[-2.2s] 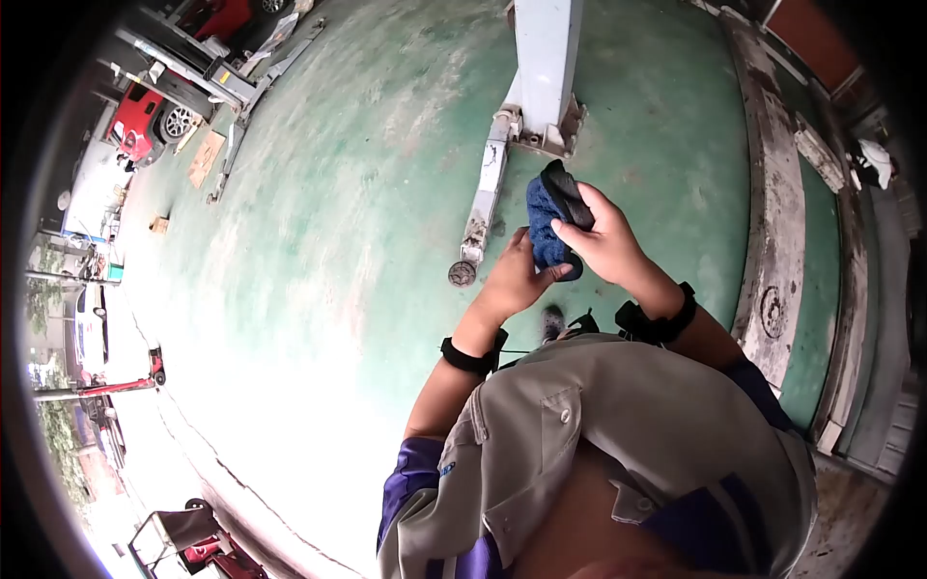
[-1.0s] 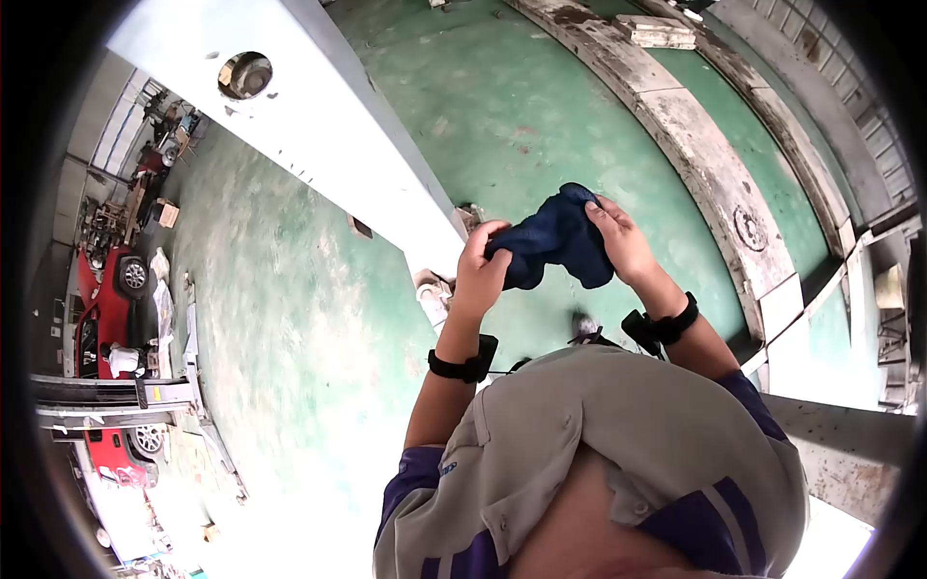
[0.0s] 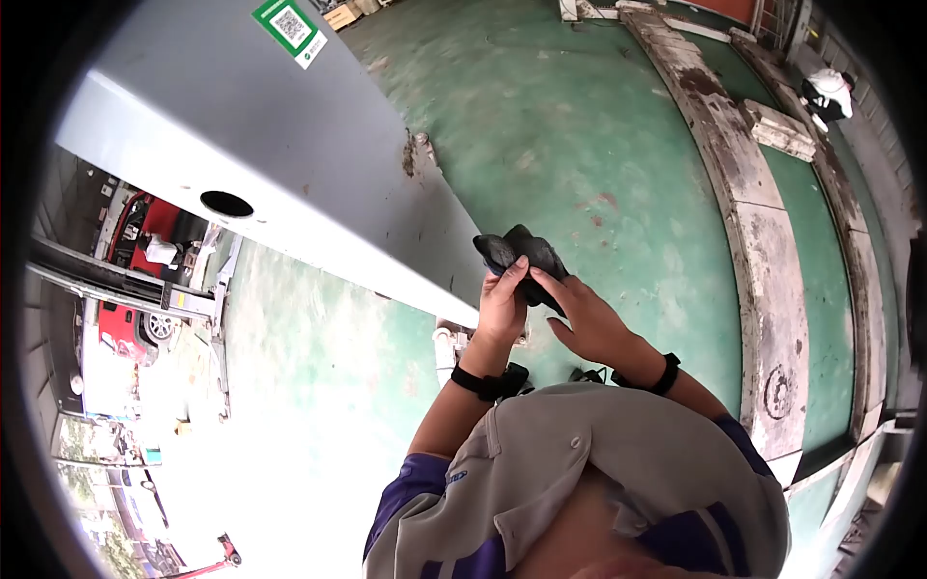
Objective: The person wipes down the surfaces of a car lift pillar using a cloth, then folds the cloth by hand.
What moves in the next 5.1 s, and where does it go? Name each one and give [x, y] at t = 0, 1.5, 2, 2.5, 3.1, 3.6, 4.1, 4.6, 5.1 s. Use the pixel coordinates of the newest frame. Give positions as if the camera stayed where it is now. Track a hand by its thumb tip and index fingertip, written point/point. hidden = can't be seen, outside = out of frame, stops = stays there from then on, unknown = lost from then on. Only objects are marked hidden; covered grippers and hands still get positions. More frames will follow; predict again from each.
gray and blue microfiber cloth: [524, 259] [475, 286] [382, 276] [343, 242] [324, 223] [348, 250] [320, 227] [254, 194] [320, 221]
left hand: [520, 261]/[528, 244] [396, 283]/[415, 269] [337, 286]/[340, 274] [388, 253]/[378, 230] [358, 231]/[354, 207] [366, 252]/[350, 233] [351, 251]/[339, 219] [295, 221]/[277, 185] [351, 245]/[345, 214]
right hand: [552, 323]/[540, 271] [552, 239]/[536, 244] [437, 259]/[443, 255] [379, 239]/[360, 201] [354, 217]/[329, 182] [378, 259]/[363, 212] [353, 230]/[328, 187] [300, 175]/[253, 139] [363, 219]/[325, 182]

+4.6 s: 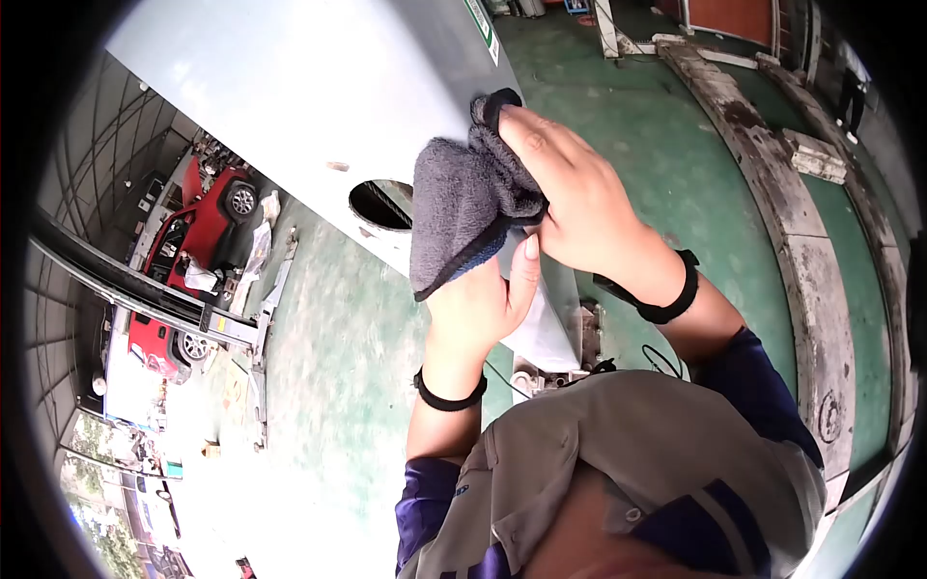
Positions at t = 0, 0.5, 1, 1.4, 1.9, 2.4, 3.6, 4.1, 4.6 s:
gray and blue microfiber cloth: [471, 195] [523, 248] [506, 215] [506, 216] [513, 235] [515, 247] [530, 264] [477, 187] [532, 261]
left hand: [535, 242]/[513, 191] [563, 280]/[561, 244] [551, 256]/[542, 214] [551, 258]/[538, 217] [554, 262]/[539, 225] [553, 270]/[544, 239] [564, 285]/[555, 261] [557, 215]/[536, 194] [570, 269]/[555, 245]
right hand: [534, 186]/[502, 118] [562, 252]/[534, 202] [552, 204]/[513, 148] [547, 209]/[515, 154] [550, 236]/[521, 186] [546, 242]/[521, 183] [551, 256]/[548, 198] [520, 193]/[495, 109] [549, 260]/[543, 194]

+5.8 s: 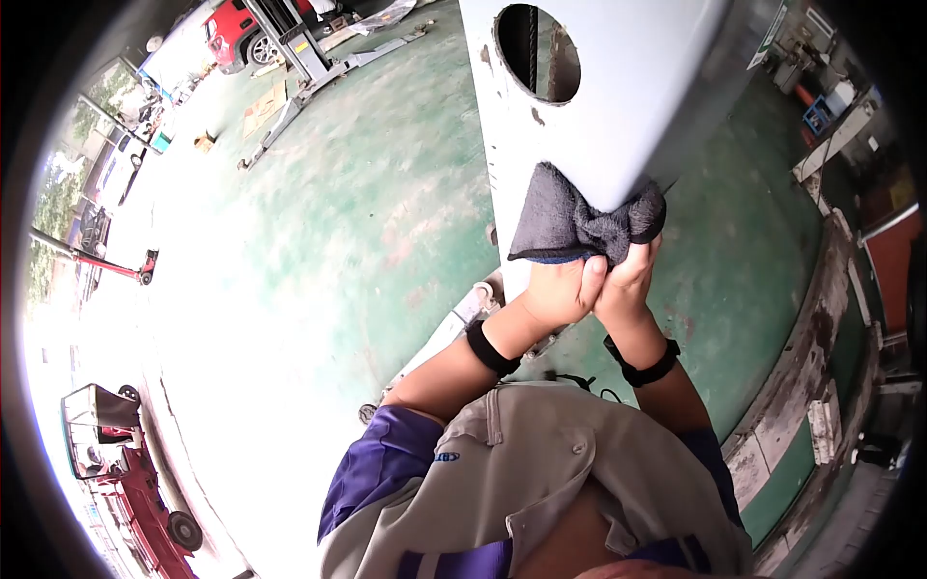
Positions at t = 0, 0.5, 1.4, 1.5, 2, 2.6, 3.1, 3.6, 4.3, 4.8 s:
gray and blue microfiber cloth: [582, 224] [567, 274] [545, 251] [541, 265] [579, 198] [553, 269] [585, 218] [580, 201] [565, 233] [519, 248]
left hand: [604, 261]/[598, 207] [587, 298]/[573, 295] [557, 273]/[543, 249] [556, 280]/[547, 263] [614, 220]/[604, 169] [571, 286]/[572, 258] [609, 246]/[589, 244] [605, 230]/[608, 189] [579, 266]/[580, 251] [547, 258]/[549, 249]
right hand: [590, 248]/[636, 212] [587, 293]/[608, 265] [542, 283]/[521, 262] [546, 304]/[524, 282] [622, 224]/[618, 217] [586, 292]/[570, 284] [639, 250]/[640, 232] [629, 230]/[628, 203] [608, 275]/[605, 255] [529, 281]/[511, 257]

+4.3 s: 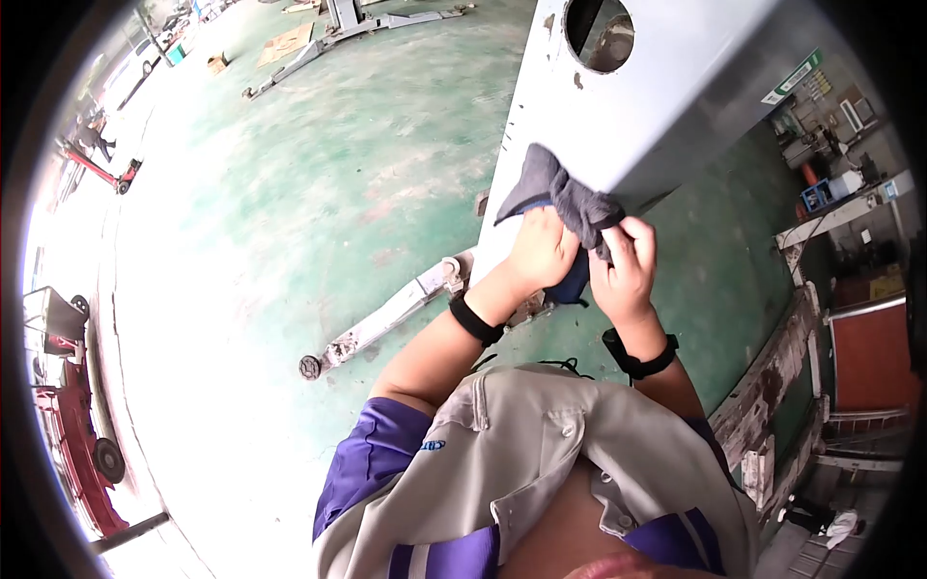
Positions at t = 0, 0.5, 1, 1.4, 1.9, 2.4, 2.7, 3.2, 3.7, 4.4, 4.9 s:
gray and blue microfiber cloth: [565, 198] [509, 215] [515, 185] [527, 222] [587, 178] [618, 148] [615, 168] [649, 153] [693, 144] [736, 129] [701, 163]
left hand: [569, 235]/[572, 222] [531, 233]/[534, 228] [547, 213]/[551, 197] [559, 251]/[555, 248] [625, 215]/[621, 172] [648, 183]/[648, 126] [635, 187]/[632, 142] [672, 159]/[651, 158] [719, 171]/[725, 140] [751, 151]/[757, 135] [714, 162]/[716, 141]
right hand: [598, 243]/[602, 220] [514, 243]/[503, 216] [538, 231]/[522, 200] [536, 261]/[525, 228] [624, 228]/[655, 199] [645, 203]/[677, 165] [643, 203]/[666, 157] [694, 182]/[716, 145] [706, 172]/[717, 140] [743, 140]/[761, 124] [699, 166]/[686, 129]

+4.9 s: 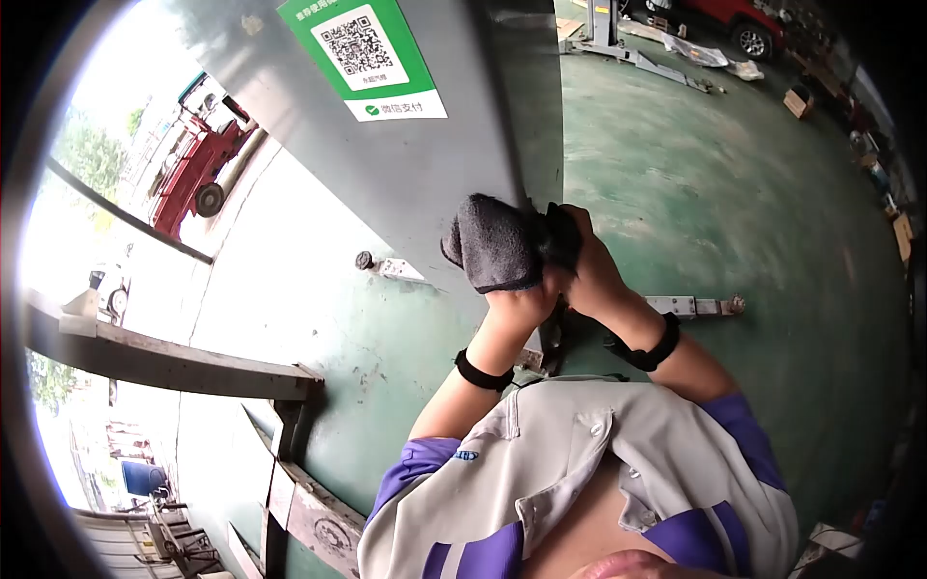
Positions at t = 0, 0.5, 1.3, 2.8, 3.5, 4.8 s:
gray and blue microfiber cloth: [507, 243] [477, 165] [399, 44] [594, 262] [690, 269] [589, 202]
left hand: [549, 259]/[534, 221] [545, 187]/[526, 146] [464, 59]/[418, 57] [605, 312]/[591, 314] [682, 275]/[685, 247] [574, 275]/[575, 231]
right hand: [541, 259]/[558, 208] [548, 179]/[548, 128] [514, 111]/[509, 33] [601, 260]/[612, 237] [703, 300]/[661, 292] [639, 186]/[626, 145]

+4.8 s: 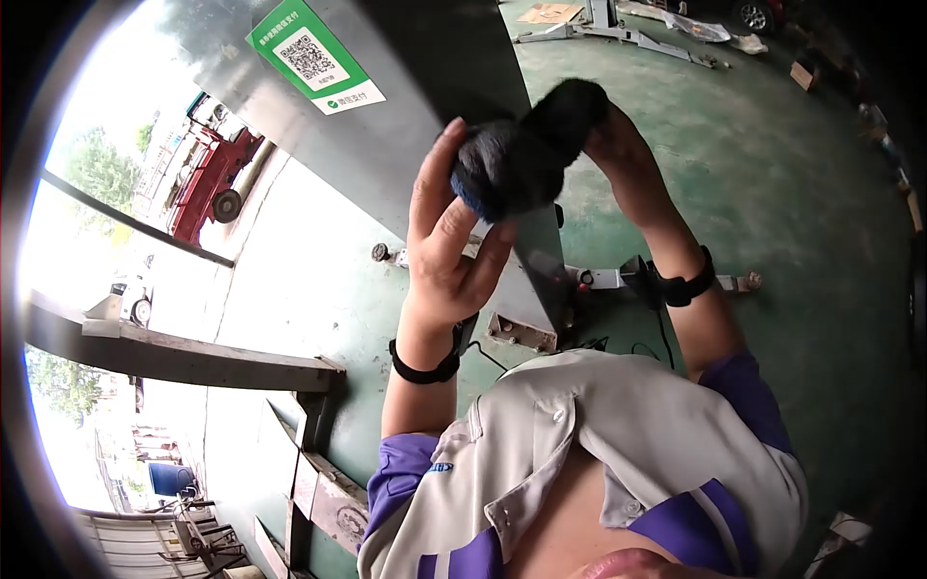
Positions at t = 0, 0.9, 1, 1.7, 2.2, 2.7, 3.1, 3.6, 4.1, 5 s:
gray and blue microfiber cloth: [526, 148] [539, 228] [533, 195] [533, 212] [449, 8] [525, 182] [453, 30] [533, 206] [437, 86] [502, 155]
left hand: [508, 212]/[497, 167] [550, 270]/[556, 256] [544, 250]/[550, 235] [539, 260]/[548, 242] [458, 75]/[483, 36] [520, 243]/[535, 226] [440, 122]/[467, 84] [528, 266]/[540, 246] [447, 176]/[436, 121] [522, 198]/[507, 197]
right hand: [586, 130]/[572, 96] [548, 239]/[546, 211] [529, 229]/[542, 184] [532, 230]/[532, 202] [478, 27]/[480, 4] [522, 199]/[531, 167] [436, 66]/[429, 10] [522, 214]/[520, 184] [445, 112]/[441, 31] [495, 177]/[495, 147]

